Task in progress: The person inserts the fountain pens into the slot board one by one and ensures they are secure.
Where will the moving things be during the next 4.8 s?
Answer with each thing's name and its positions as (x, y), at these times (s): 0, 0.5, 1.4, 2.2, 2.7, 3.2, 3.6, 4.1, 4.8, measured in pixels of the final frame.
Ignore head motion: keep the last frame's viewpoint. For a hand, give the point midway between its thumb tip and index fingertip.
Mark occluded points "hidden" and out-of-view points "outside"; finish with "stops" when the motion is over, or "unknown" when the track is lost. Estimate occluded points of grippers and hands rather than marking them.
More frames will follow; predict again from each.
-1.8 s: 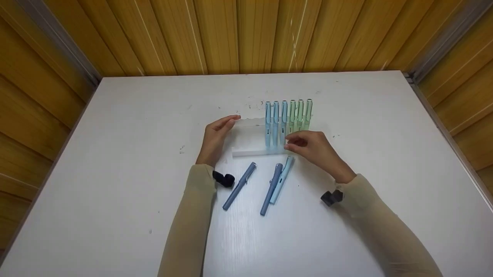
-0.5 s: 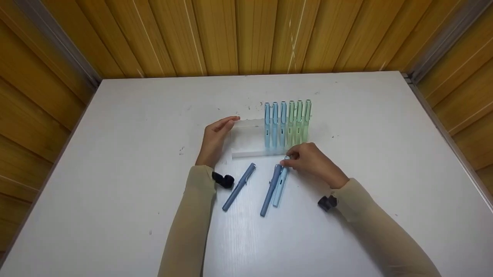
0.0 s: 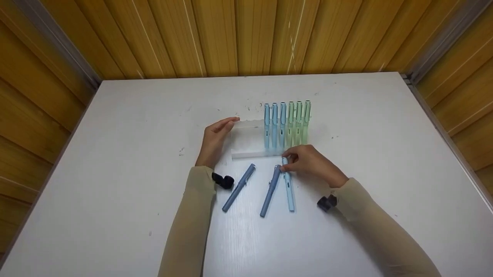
light blue fountain pen: (288, 185) (296, 184) (296, 183) (294, 180) (291, 178) (287, 175) (283, 173) (281, 170) (273, 159)
right hand: (285, 168) (286, 167) (287, 166) (286, 162) (285, 159) (282, 156) (278, 154) (276, 150) (271, 139)

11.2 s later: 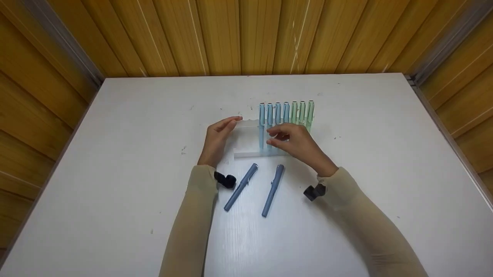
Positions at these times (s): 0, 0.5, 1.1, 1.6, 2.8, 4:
dark blue fountain pen: (273, 190) (273, 190) (273, 191) (274, 192) (281, 188) (275, 170)
right hand: (271, 140) (278, 162) (278, 172) (272, 173) (271, 172) (268, 151)

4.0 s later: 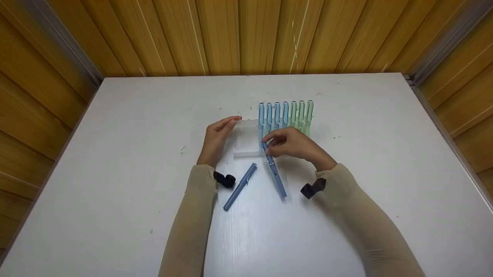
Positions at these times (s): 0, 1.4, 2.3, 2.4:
dark blue fountain pen: (274, 170) (260, 132) (257, 125) (257, 125)
right hand: (267, 151) (267, 113) (265, 107) (264, 108)

